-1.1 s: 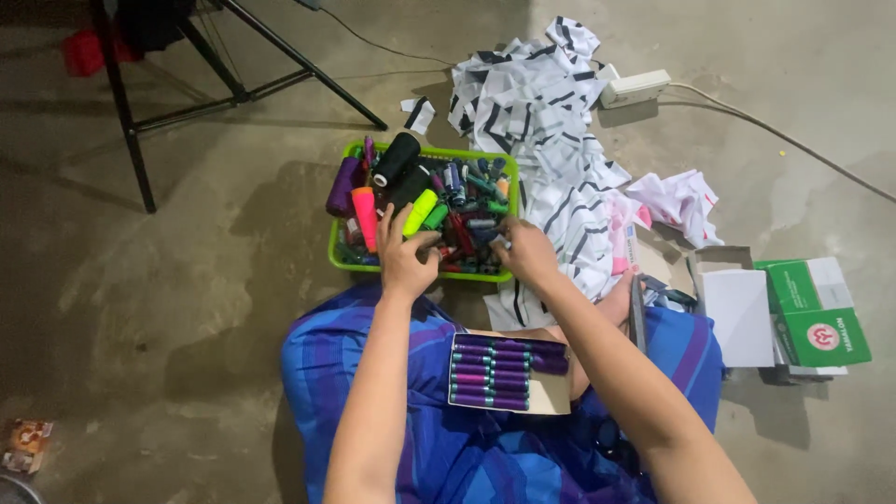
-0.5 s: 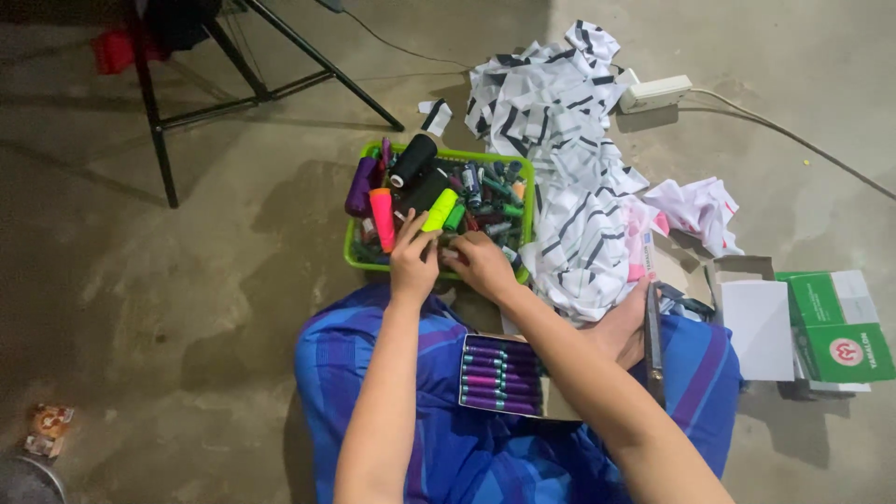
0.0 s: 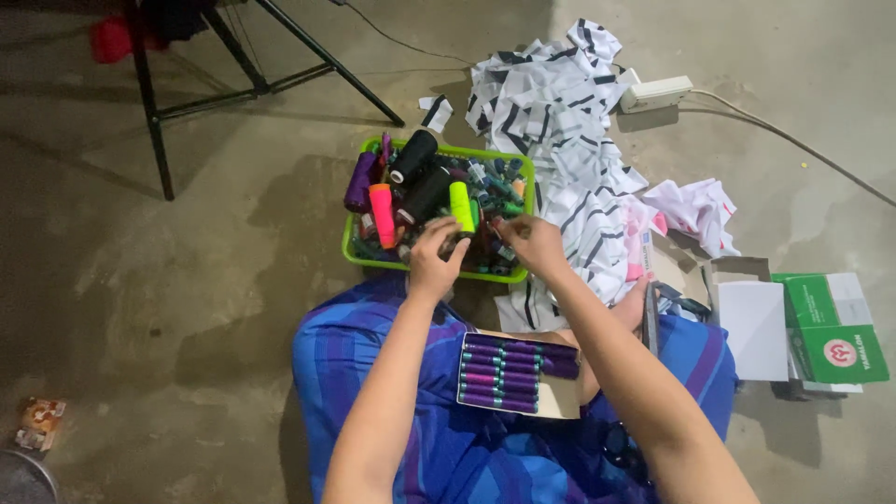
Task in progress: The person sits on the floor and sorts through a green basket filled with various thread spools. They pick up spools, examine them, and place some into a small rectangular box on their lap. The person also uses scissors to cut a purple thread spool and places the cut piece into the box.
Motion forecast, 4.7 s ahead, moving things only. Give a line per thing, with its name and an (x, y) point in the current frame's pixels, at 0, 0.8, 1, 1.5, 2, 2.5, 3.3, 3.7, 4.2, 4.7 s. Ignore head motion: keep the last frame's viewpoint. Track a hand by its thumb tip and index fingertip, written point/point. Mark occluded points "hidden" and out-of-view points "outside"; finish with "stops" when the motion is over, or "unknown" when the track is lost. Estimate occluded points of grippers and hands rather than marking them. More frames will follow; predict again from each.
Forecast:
small grey-brown thread spool: hidden (429, 241) (426, 241) (426, 228) (397, 222) (384, 220) hidden hidden hidden hidden
left hand: (468, 236)/(461, 225) (413, 254)/(410, 241) (421, 255)/(416, 238) (427, 243)/(419, 231) (397, 234)/(385, 228) (385, 230)/(375, 227) (418, 243)/(409, 238) (443, 258)/(430, 246) (452, 261)/(438, 239) (440, 255)/(432, 252)
right hand: (497, 226)/(506, 228) (458, 257)/(454, 243) (448, 253)/(447, 235) (448, 216)/(457, 205) (448, 264)/(445, 246) (467, 267)/(452, 252) (449, 265)/(451, 254) (485, 253)/(488, 228) (472, 260)/(470, 239) (466, 265)/(457, 247)

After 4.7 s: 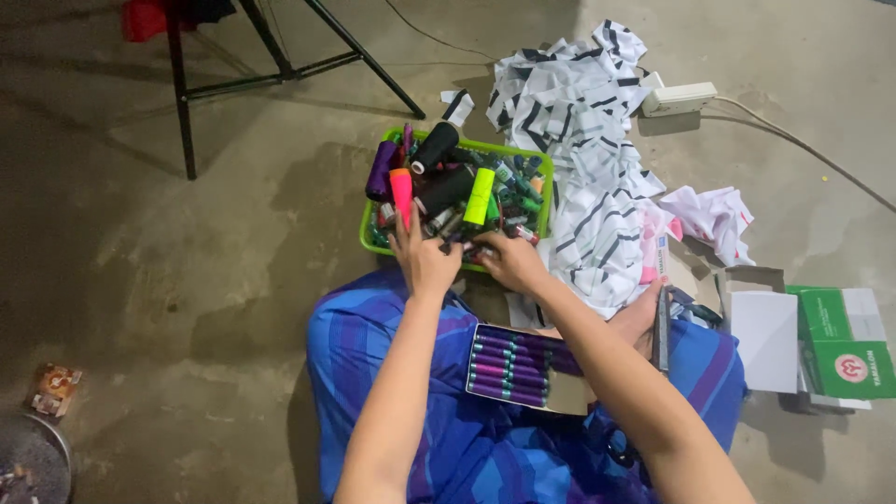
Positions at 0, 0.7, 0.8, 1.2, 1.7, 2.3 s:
left hand: (455, 245)/(447, 242) (547, 391)/(548, 378) (554, 398)/(562, 383) (553, 409)/(558, 386) (552, 413)/(556, 398) (653, 444)/(664, 431)
right hand: (480, 257)/(472, 239) (579, 396)/(577, 375) (587, 409)/(584, 389) (583, 402)/(585, 387) (574, 386)/(577, 374) (666, 416)/(666, 387)

